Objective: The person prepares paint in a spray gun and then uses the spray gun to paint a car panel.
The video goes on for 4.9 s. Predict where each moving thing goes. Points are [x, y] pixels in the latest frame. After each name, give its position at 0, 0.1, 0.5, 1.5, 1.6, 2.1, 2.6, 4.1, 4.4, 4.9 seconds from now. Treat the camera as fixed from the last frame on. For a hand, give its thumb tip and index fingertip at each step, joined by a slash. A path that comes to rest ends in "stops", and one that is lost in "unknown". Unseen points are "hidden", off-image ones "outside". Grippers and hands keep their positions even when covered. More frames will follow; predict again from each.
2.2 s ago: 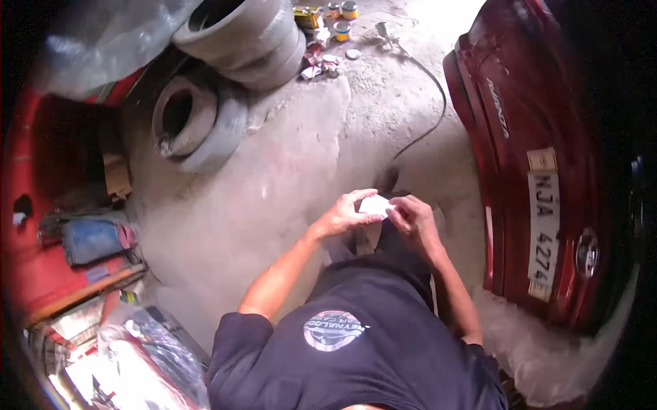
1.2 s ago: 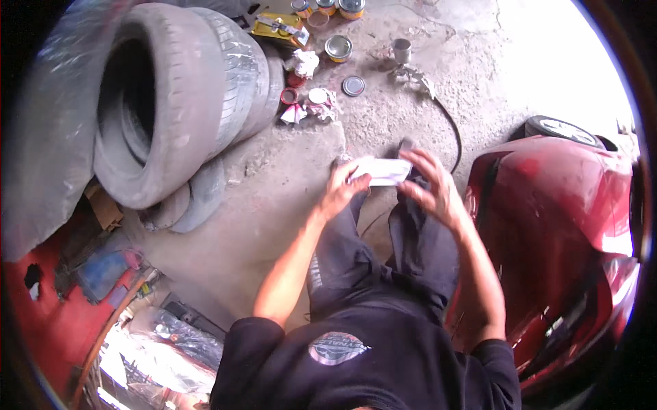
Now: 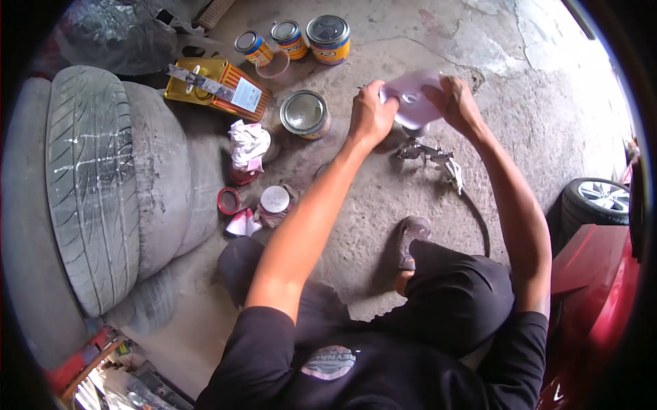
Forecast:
white paper cone paint strainer: [413, 98] [416, 94] [414, 103] [405, 125] [411, 130] [405, 123] [388, 140] [383, 150] stops
metal spray gun with cup: [421, 148] [421, 148] [421, 148] [421, 148] [417, 157] [422, 164] [407, 178] [401, 178] [399, 179] [394, 179]
left hand: [392, 101]/[388, 97] [396, 95]/[395, 93] [395, 107]/[398, 96] [385, 132]/[384, 111] [394, 142]/[397, 120] [431, 152]/[424, 143] [406, 162]/[399, 143] [387, 165]/[385, 149] [380, 167]/[381, 159] [374, 167]/[375, 158]
right hand: [427, 91]/[430, 93] [428, 86]/[433, 87] [425, 102]/[425, 102] [420, 122]/[419, 114] [423, 122]/[424, 115] [423, 128]/[426, 118] [412, 141]/[402, 124] [407, 146]/[399, 130] stops

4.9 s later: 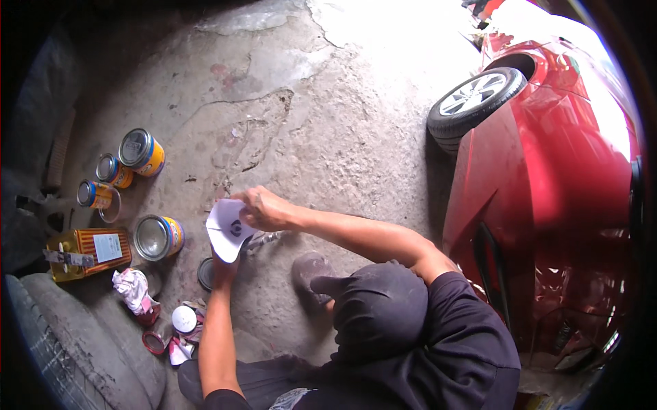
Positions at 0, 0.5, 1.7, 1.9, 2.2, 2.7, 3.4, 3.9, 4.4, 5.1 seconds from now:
open yellow and blue paint can: [158, 237] [158, 237] [158, 237] [157, 236] [157, 238] [166, 253] [188, 249] [192, 245] stops
left hand: [239, 240]/[236, 231] [197, 238]/[198, 227] [186, 255]/[158, 261] [186, 236]/[145, 245] [180, 233]/[141, 242] [201, 261]/[144, 248] [215, 267]/[157, 238] [213, 265]/[162, 234] [214, 261]/[167, 226] [212, 258]/[167, 225]
right hand: [245, 215]/[229, 202] [248, 208]/[233, 198] [250, 208]/[235, 198] [250, 209]/[234, 197] [241, 209]/[231, 198] [234, 210]/[229, 200] [229, 210]/[228, 206] [228, 207]/[229, 205] stops

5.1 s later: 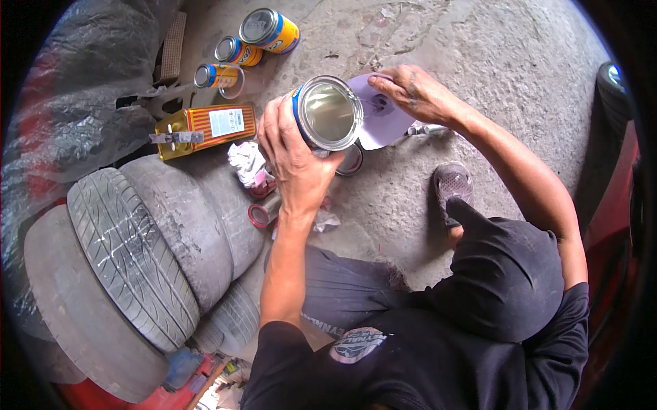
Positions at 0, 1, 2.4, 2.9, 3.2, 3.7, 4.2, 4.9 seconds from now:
open yellow and blue paint can: [318, 116] [319, 110] [314, 106] [313, 104] stops
left hand: [344, 140]/[289, 96] [338, 138]/[293, 88] [334, 132]/[294, 83] [336, 131]/[298, 83] [338, 129]/[297, 80] [341, 129]/[300, 78] [339, 128]/[301, 79] [343, 125]/[296, 81]

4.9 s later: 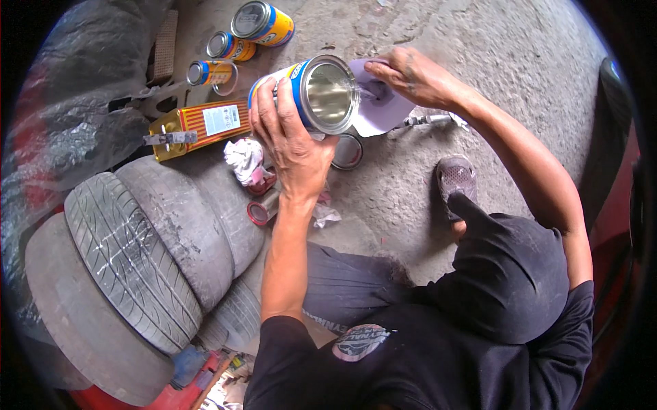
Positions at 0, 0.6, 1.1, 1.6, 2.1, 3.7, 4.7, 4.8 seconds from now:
white paper cone paint strainer: [381, 96] [380, 96] [383, 98] [383, 97] [377, 91] [348, 82] [253, 92] [254, 91]
metal spray gun with cup: [418, 121] [418, 121] [418, 121] [418, 121] [418, 121] [391, 115] stops
open yellow and blue paint can: [306, 97] [281, 93] [270, 92] [279, 93] stops
left hand: [338, 120]/[286, 78] [308, 94]/[261, 94] [297, 94]/[255, 98] [359, 131]/[354, 91] [357, 113]/[356, 102] [339, 113]/[333, 108] [268, 117]/[231, 113] [270, 127]/[240, 122]
right hand: [367, 66]/[385, 75] [370, 68]/[382, 73] [371, 66]/[382, 72] [363, 65]/[377, 82] [365, 64]/[374, 71] [382, 44]/[375, 62] [377, 56]/[374, 65] [377, 57]/[374, 67]

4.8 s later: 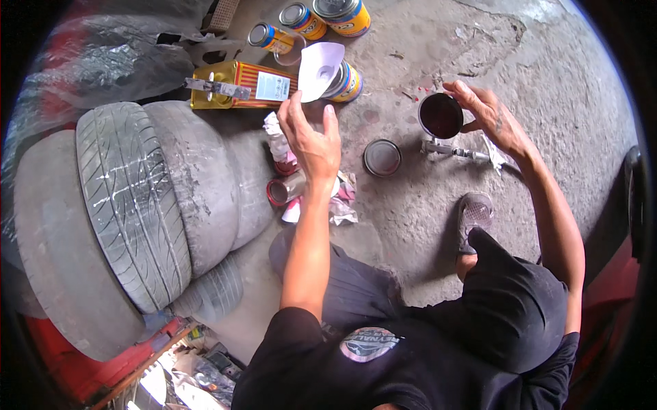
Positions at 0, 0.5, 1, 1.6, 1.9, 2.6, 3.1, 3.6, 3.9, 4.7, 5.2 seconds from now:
white paper cone paint strainer: [320, 71] [332, 80] [332, 80] [332, 80] [332, 80] [332, 80] [332, 80] [332, 80] [332, 80] hidden hidden
metal spray gun with cup: [443, 138] [442, 140] [441, 138] [456, 145] [459, 146] [453, 149] [404, 296] outside outside outside outside
white round spray cup lid: [334, 186] [334, 186] [326, 183] [442, 118] [458, 115] [443, 117] outside hidden outside outside outside
black air hose: hidden [519, 178] [519, 178] [519, 178] [519, 178] [519, 178] [519, 178] [393, 383] outside outside outside
left hand: [328, 111]/[300, 95] [392, 172]/[382, 139] [334, 196]/[328, 170] [448, 148]/[443, 103] [452, 142]/[453, 105] [462, 140]/[429, 98] [446, 292]/[382, 194] outside outside outside outside
right hand: [459, 83]/[443, 90] [457, 83]/[443, 88] [457, 84]/[444, 87] [464, 79]/[446, 85] [464, 81]/[450, 93] [446, 116]/[441, 89] [318, 348]/[282, 225] outside outside outside outside

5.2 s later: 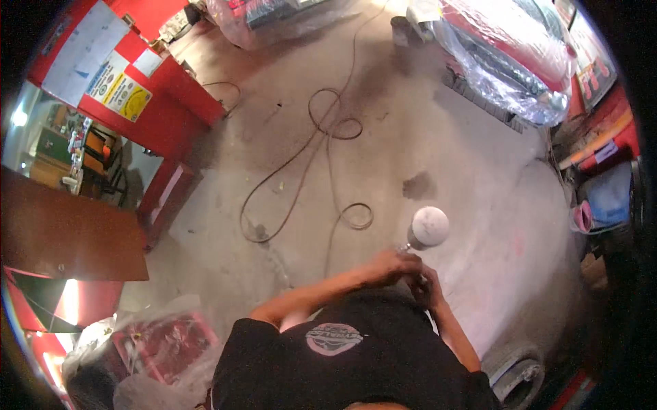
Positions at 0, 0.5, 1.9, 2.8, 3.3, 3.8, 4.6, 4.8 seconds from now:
metal spray gun with cup: [416, 244] [374, 79] outside outside outside outside outside outside
white round spray cup lid: [430, 225] [384, 66] outside outside outside outside outside outside
black air hose: [333, 231] [319, 98] outside outside outside outside outside outside
left hand: [407, 272]/[418, 270] [373, 87]/[382, 80] outside outside outside outside outside outside
right hand: [406, 274]/[404, 267] [381, 105]/[380, 101] outside outside outside outside outside outside

